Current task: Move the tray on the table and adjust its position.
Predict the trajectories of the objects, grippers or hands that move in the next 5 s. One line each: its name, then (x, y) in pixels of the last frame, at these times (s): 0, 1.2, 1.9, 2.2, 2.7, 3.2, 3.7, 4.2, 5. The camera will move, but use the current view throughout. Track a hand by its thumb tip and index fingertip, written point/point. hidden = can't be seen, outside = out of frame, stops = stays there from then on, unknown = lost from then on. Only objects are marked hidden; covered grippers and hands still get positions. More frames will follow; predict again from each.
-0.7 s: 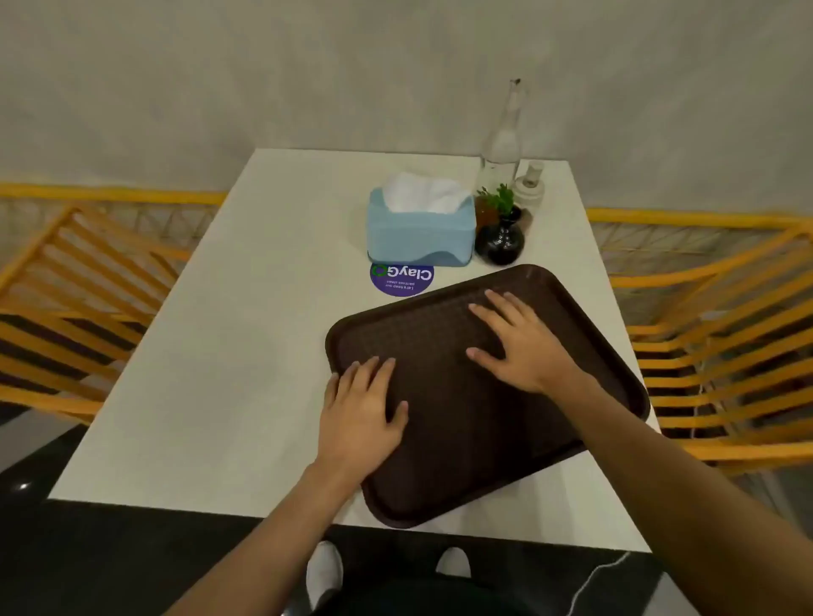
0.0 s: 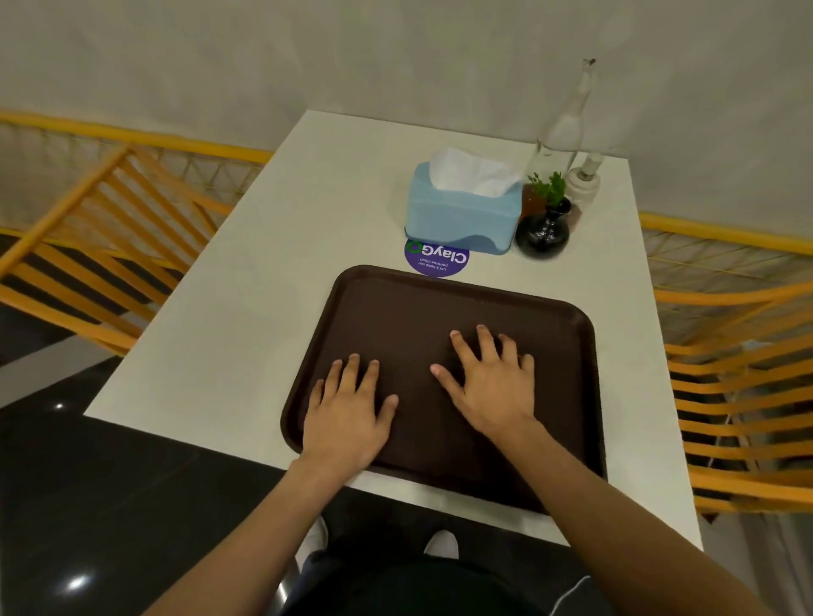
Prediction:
dark brown plastic tray: (447, 381) (328, 354) (292, 320) (294, 304) (283, 279) (282, 265) (283, 271) (280, 275) (285, 260)
left hand: (394, 393)/(373, 355) (255, 334)/(244, 303) (214, 293)/(211, 267) (214, 286)/(212, 258) (213, 254)/(216, 229) (214, 245)/(219, 220) (213, 248)/(216, 222) (214, 250)/(218, 224) (346, 201)/(332, 161)
right hand: (437, 366)/(458, 335) (413, 300)/(425, 307) (381, 299)/(395, 276) (383, 288)/(397, 266) (372, 276)/(389, 258) (369, 265)/(386, 248) (370, 273)/(389, 256) (370, 273)/(389, 256) (443, 227)/(483, 202)

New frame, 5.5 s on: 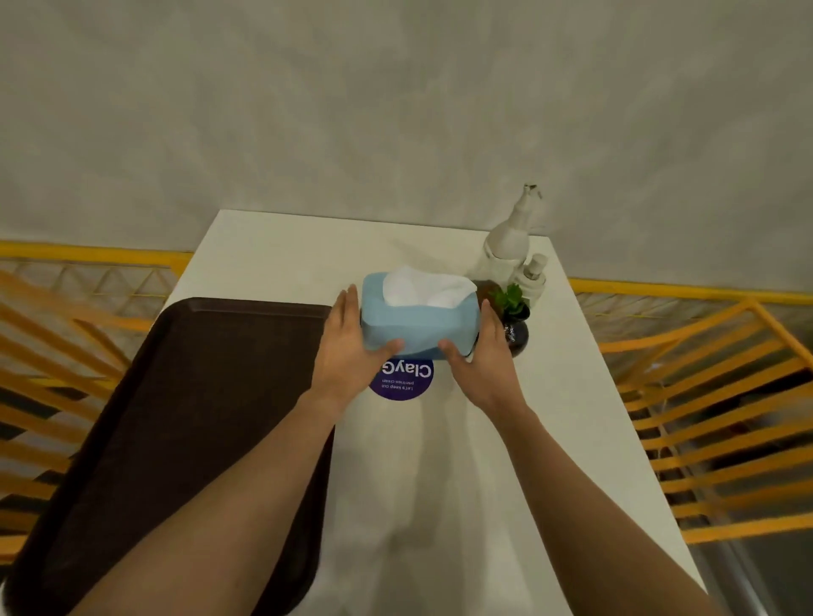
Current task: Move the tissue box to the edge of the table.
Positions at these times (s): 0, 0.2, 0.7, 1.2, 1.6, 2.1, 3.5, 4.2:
light blue tissue box: (420, 314) (422, 314) (415, 300) (403, 274) (362, 260) (287, 252) (254, 223) (258, 212)
left hand: (404, 338)/(349, 287) (409, 336)/(370, 291) (394, 314)/(368, 281) (381, 284)/(361, 257) (335, 267)/(318, 241) (253, 258)/(236, 234) (215, 225)/(204, 208) (220, 214)/(207, 198)
right hand: (442, 337)/(483, 299) (450, 333)/(485, 303) (447, 319)/(475, 297) (433, 288)/(458, 268) (383, 272)/(405, 255) (303, 263)/(327, 246) (271, 233)/(294, 212) (277, 222)/(298, 202)

